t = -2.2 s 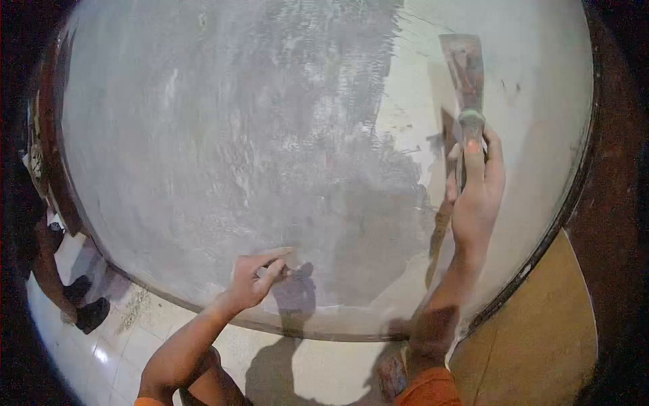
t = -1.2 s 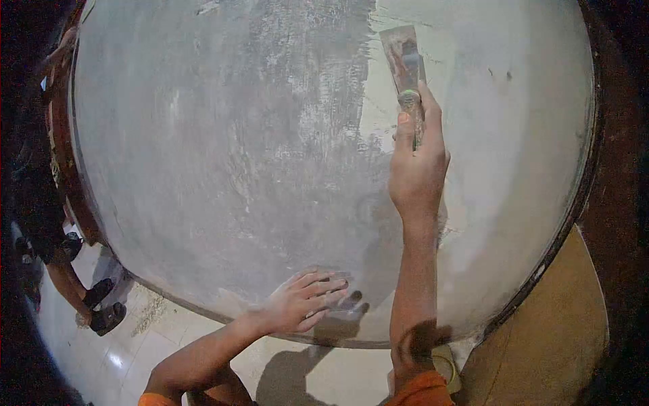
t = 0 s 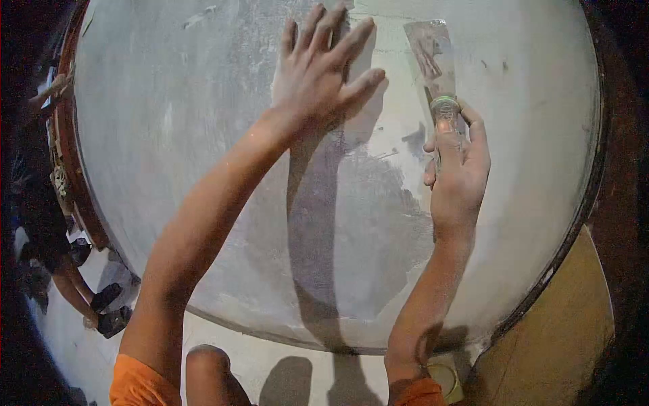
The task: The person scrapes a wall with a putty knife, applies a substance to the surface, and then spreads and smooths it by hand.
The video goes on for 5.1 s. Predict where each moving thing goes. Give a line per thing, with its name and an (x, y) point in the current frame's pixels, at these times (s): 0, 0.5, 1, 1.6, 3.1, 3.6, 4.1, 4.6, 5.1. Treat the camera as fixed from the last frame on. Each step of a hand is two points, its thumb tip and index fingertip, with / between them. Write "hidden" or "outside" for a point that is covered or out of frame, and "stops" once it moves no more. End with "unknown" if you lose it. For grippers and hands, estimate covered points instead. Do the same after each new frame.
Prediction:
putty knife with green handle: (442, 97) (439, 94) (399, 126) (391, 135) (350, 204) (347, 207) (347, 210) (344, 201) (354, 182)
left hand: (379, 75)/(362, 18) (385, 178)/(412, 141) (376, 153)/(385, 95) (351, 192)/(344, 146) (347, 204)/(360, 172) (340, 195)/(350, 165) (344, 193)/(353, 163) (338, 189)/(356, 152) (345, 170)/(365, 131)
right hand: (444, 121)/(448, 105) (449, 119)/(449, 99) (414, 146)/(413, 131) (405, 145)/(410, 128) (342, 226)/(363, 180) (345, 224)/(364, 183) (349, 220)/(360, 194) (347, 214)/(356, 181) (355, 197)/(367, 167)

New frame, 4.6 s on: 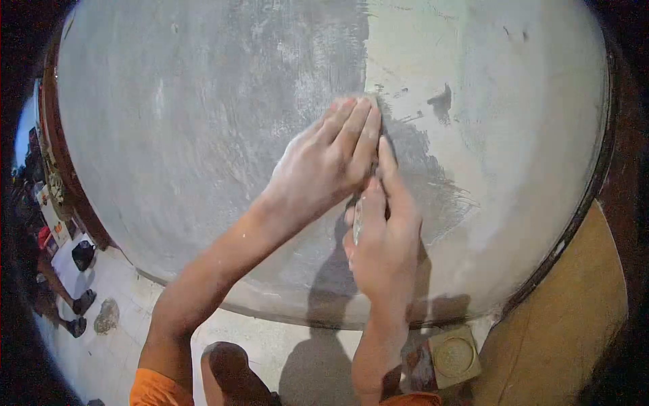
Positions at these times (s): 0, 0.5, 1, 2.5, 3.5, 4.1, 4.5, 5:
putty knife with green handle: (367, 171) (378, 149) (381, 143) (377, 168) (371, 170) (365, 165) (357, 170) (394, 223)
left hand: (358, 157)/(379, 115) (366, 136)/(389, 92) (368, 132)/(387, 90) (370, 129)/(391, 107) (366, 125)/(390, 102) (363, 133)/(379, 110) (351, 144)/(370, 116) (340, 173)/(369, 153)
right hand: (374, 185)/(379, 148) (382, 165)/(390, 132) (381, 162)/(389, 132) (382, 180)/(391, 146) (381, 177)/(394, 141) (367, 187)/(380, 149) (353, 193)/(379, 164) (372, 254)/(400, 231)

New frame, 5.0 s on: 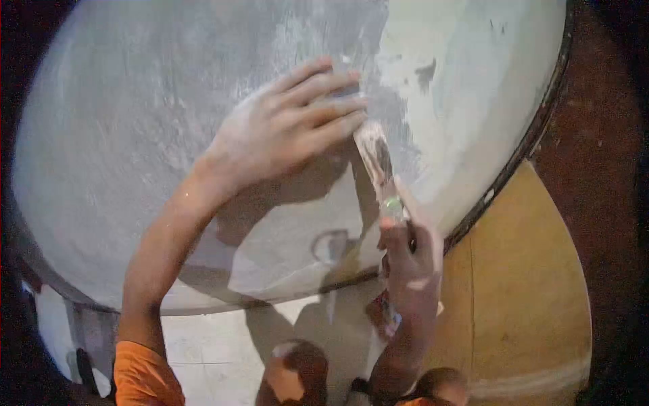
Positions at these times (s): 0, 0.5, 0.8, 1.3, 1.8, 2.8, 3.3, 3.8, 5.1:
putty knife with green handle: (387, 191) (362, 154) (386, 150) (385, 162) (395, 105) (384, 128) (393, 114) (404, 75) (401, 43)
left hand: (324, 138)/(365, 115) (361, 139)/(393, 111) (371, 133)/(390, 108) (366, 137)/(387, 120) (381, 90)/(408, 63) (366, 112)/(398, 83) (377, 96)/(404, 63) (394, 56)/(416, 36) (381, 31)/(412, 7)
right hand: (376, 228)/(389, 196) (377, 177)/(390, 132) (381, 172)/(393, 127) (377, 182)/(388, 138) (388, 144)/(400, 97) (389, 149)/(399, 98) (393, 131)/(400, 87) (403, 96)/(411, 62) (396, 66)/(410, 26)

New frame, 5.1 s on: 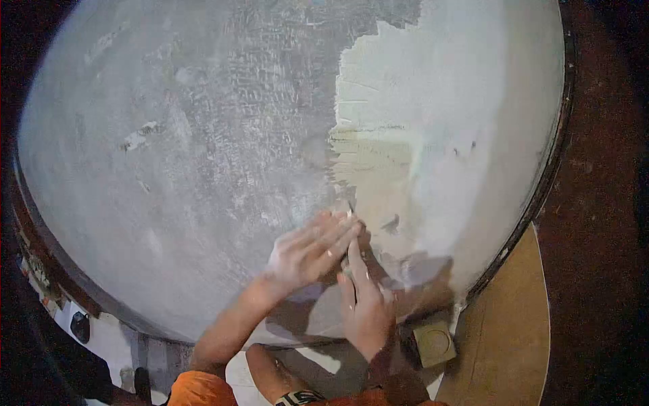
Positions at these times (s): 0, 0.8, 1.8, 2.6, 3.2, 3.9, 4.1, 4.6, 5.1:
putty knife with green handle: (345, 262) (356, 209) (346, 196) (332, 248) (351, 184) (347, 217) (355, 196) (348, 215) (357, 211)
left hand: (338, 248)/(355, 226) (347, 190)/(366, 167) (332, 184)/(356, 157) (325, 224)/(342, 204) (334, 169)/(359, 142) (334, 191)/(359, 165) (337, 178)/(364, 152) (339, 191)/(358, 165) (340, 176)/(370, 152)
right hand: (342, 277)/(356, 239) (354, 225)/(368, 186) (341, 223)/(358, 173) (329, 255)/(346, 216) (342, 220)/(361, 184) (352, 239)/(368, 201) (346, 224)/(364, 180) (348, 235)/(364, 198) (356, 202)/(374, 161)

